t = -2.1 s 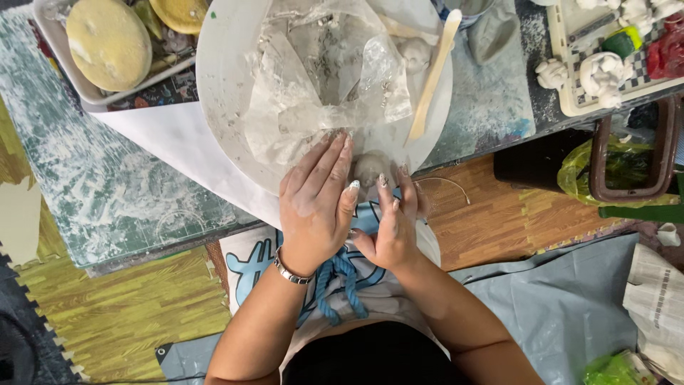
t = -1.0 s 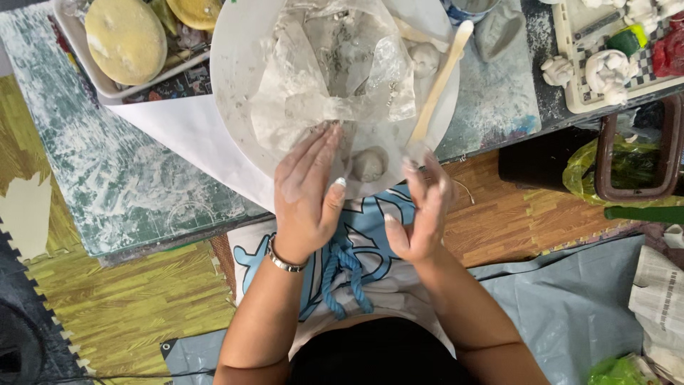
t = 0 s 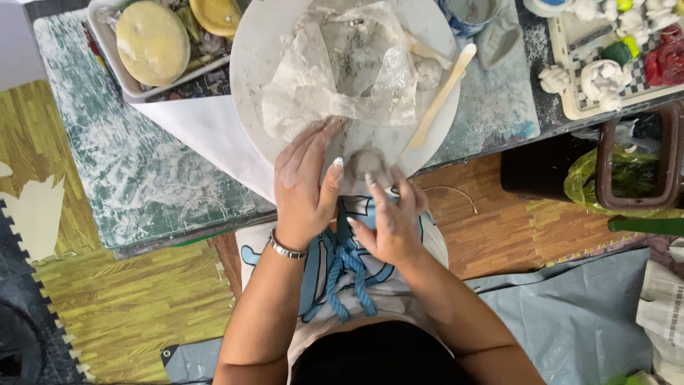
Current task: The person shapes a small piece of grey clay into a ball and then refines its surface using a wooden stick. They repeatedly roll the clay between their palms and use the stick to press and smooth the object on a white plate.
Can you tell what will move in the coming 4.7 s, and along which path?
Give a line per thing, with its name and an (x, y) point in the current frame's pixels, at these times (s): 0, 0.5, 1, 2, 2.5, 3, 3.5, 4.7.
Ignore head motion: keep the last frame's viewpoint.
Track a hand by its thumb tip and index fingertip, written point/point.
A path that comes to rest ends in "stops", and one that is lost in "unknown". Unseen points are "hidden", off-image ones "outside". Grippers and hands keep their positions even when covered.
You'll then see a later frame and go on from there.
round white turntable plate: (345, 82) (346, 77) (346, 73) (348, 73) (351, 69) (347, 69) (347, 67) (348, 75)
grey clay ball: (367, 167) (384, 160) (386, 156) (389, 156) (389, 154) (387, 153) (387, 155) (367, 177)
left hand: (344, 161)/(335, 123) (367, 169)/(352, 134) (372, 170)/(356, 135) (380, 182)/(374, 139) (380, 182)/(357, 129) (382, 183)/(368, 135) (382, 186)/(367, 135) (367, 185)/(364, 138)
right hand: (352, 217)/(373, 178) (364, 212)/(396, 177) (369, 209)/(408, 187) (386, 198)/(423, 162) (393, 183)/(425, 135) (396, 201)/(436, 160) (374, 210)/(402, 174) (387, 211)/(419, 179)

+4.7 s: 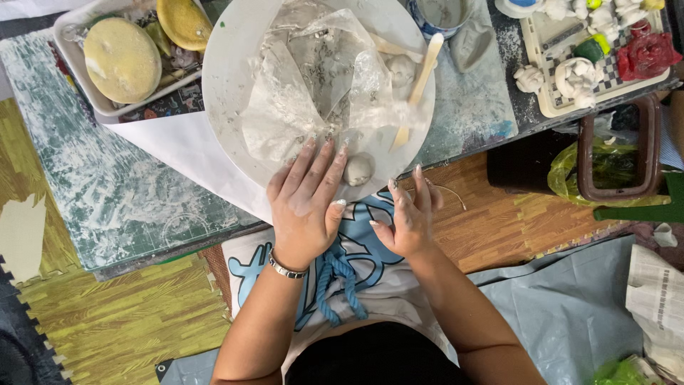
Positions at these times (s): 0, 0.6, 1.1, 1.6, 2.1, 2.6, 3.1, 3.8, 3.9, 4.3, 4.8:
round white turntable plate: (318, 90) (327, 102) (332, 118) (338, 123) (333, 103) (325, 96) (322, 92) (319, 93) stops
grey clay ball: (358, 170) (358, 170) (358, 170) (358, 170) (358, 170) (358, 170) (358, 170) (345, 175) stops
long wooden sculpting stick: (418, 91) (418, 91) (418, 91) (418, 91) (418, 91) (428, 104) (438, 127) (428, 160) (424, 165) (415, 174) (406, 182)
left hand: (344, 197)/(340, 150) (312, 203)/(284, 164) (334, 189)/(302, 158) (352, 224)/(307, 175) (352, 218)/(328, 173) (360, 214)/(332, 170) (362, 217)/(329, 167) (360, 202)/(352, 160) (356, 200)/(351, 159) (364, 198)/(349, 156) (362, 198)/(348, 158)
right hand: (371, 219)/(398, 187) (359, 221)/(380, 179) (377, 257)/(398, 219) (395, 234)/(413, 199) (434, 151)/(465, 123) (411, 125)/(443, 113) (437, 137)/(452, 102) (390, 178)/(401, 156) (385, 182)/(399, 158) (380, 182)/(389, 163) (376, 178)/(379, 170)

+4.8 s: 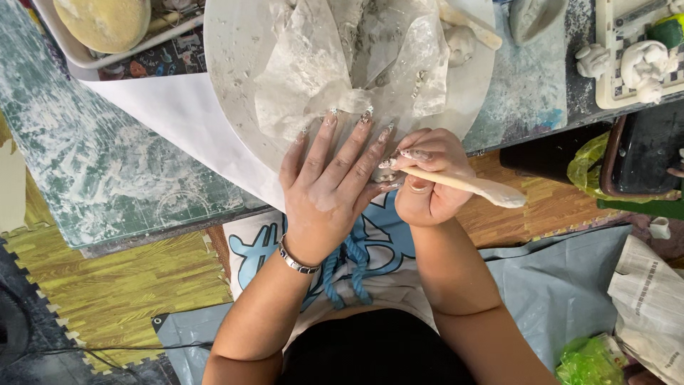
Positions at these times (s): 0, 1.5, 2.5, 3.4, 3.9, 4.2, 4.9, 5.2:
round white turntable plate: (348, 56) (349, 56) (352, 53) (363, 52) stops
grey clay ball: (386, 172) (384, 175) (389, 165) (396, 184) stops
long wooden sculpting stick: (463, 184) (454, 197) (549, 83) (543, 61) (537, 40) stops
left hand: (388, 184)/(379, 137) (383, 183)/(379, 137) (386, 184)/(370, 129) (372, 202)/(344, 126) (374, 199)/(348, 128) (372, 196)/(349, 128) (344, 166)/(331, 125) (344, 164)/(336, 128)
right hand: (415, 169)/(419, 158) (413, 184)/(408, 169) (487, 106)/(506, 89) (394, 65)/(404, 46) (371, 59)/(385, 39) (373, 60)/(383, 43) (390, 71)/(400, 61) (393, 70)/(392, 40)

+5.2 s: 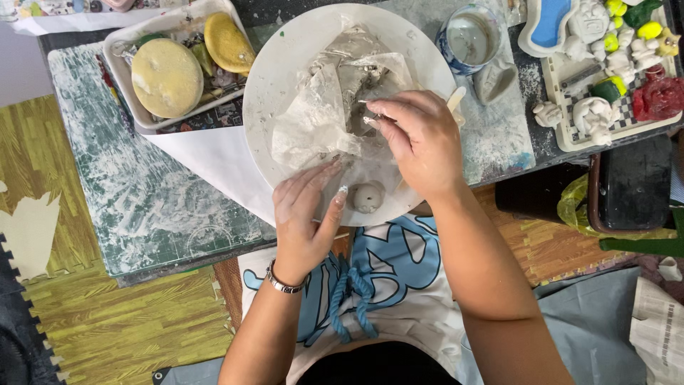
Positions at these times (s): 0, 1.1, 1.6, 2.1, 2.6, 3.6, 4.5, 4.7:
small pinch of grey clay: hidden hidden (370, 124) (333, 190) (347, 169) (353, 168) (347, 178) (341, 169)
left hand: (343, 195)/(335, 167) (364, 211)/(357, 170) (336, 192)/(336, 178) (327, 196)/(346, 199) (336, 167)/(349, 165) (344, 169)/(354, 164) (339, 176)/(355, 174) (328, 169)/(342, 167)
right hand: (377, 123)/(374, 103) (376, 116)/(372, 105) (376, 126)/(377, 120) (353, 204)/(339, 183) (374, 118)/(378, 101) (379, 113)/(381, 105) (365, 173)/(368, 161) (355, 177)/(352, 161)

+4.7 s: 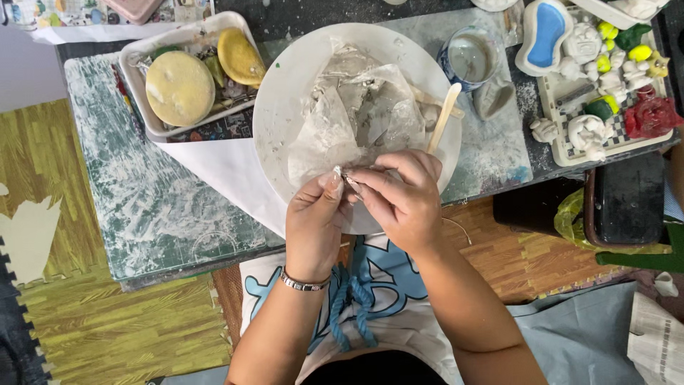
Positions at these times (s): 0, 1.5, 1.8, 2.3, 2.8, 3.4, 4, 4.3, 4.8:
small pinch of grey clay: (345, 180) (351, 186) (352, 188) (352, 182) (340, 177) (337, 178) (346, 190) (358, 213) (361, 209)
left hand: (332, 180)/(345, 177) (342, 188)/(345, 182) (343, 190)/(344, 180) (342, 186)/(347, 183) (329, 180)/(333, 172) (326, 184)/(333, 176) (342, 188)/(350, 184) (354, 217)/(364, 212) (351, 213)/(372, 209)
right hand: (359, 187)/(356, 172) (377, 138)/(378, 121) (376, 139)/(378, 125) (363, 187)/(367, 173) (354, 195)/(347, 179) (349, 193)/(345, 167) (348, 199)/(352, 176) (359, 219)/(361, 198) (365, 206)/(373, 194)

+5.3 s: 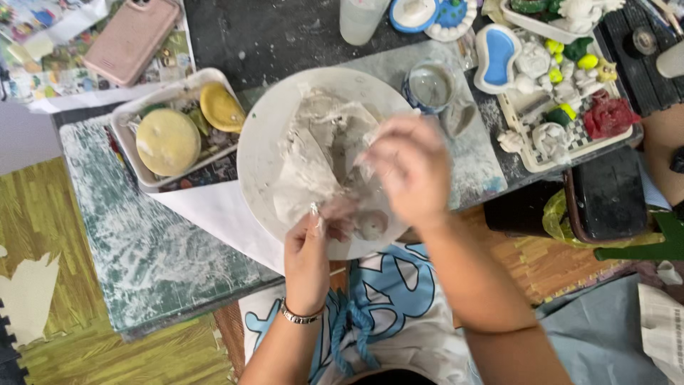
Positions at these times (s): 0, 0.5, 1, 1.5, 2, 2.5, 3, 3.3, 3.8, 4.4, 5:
small pinch of grey clay: (321, 215) (329, 219) (313, 216) (315, 216) (305, 232) (329, 268) (355, 302) (373, 318) (373, 335) (351, 316) (361, 314)
left hand: (317, 212)/(346, 217) (323, 214)/(354, 219) (304, 214)/(332, 220) (308, 213)/(334, 221) (300, 226)/(330, 228) (320, 262)/(339, 257) (358, 295)/(369, 298) (372, 320)/(379, 320) (372, 331)/(382, 330) (336, 310)/(349, 304) (352, 308)/(365, 307)
right hand: (363, 157)/(375, 153) outside outside outside outside (333, 272)/(339, 258) (354, 321)/(362, 304) (373, 338)/(376, 323) (373, 359)/(372, 335) (372, 330)/(370, 312) (360, 340)/(364, 325)

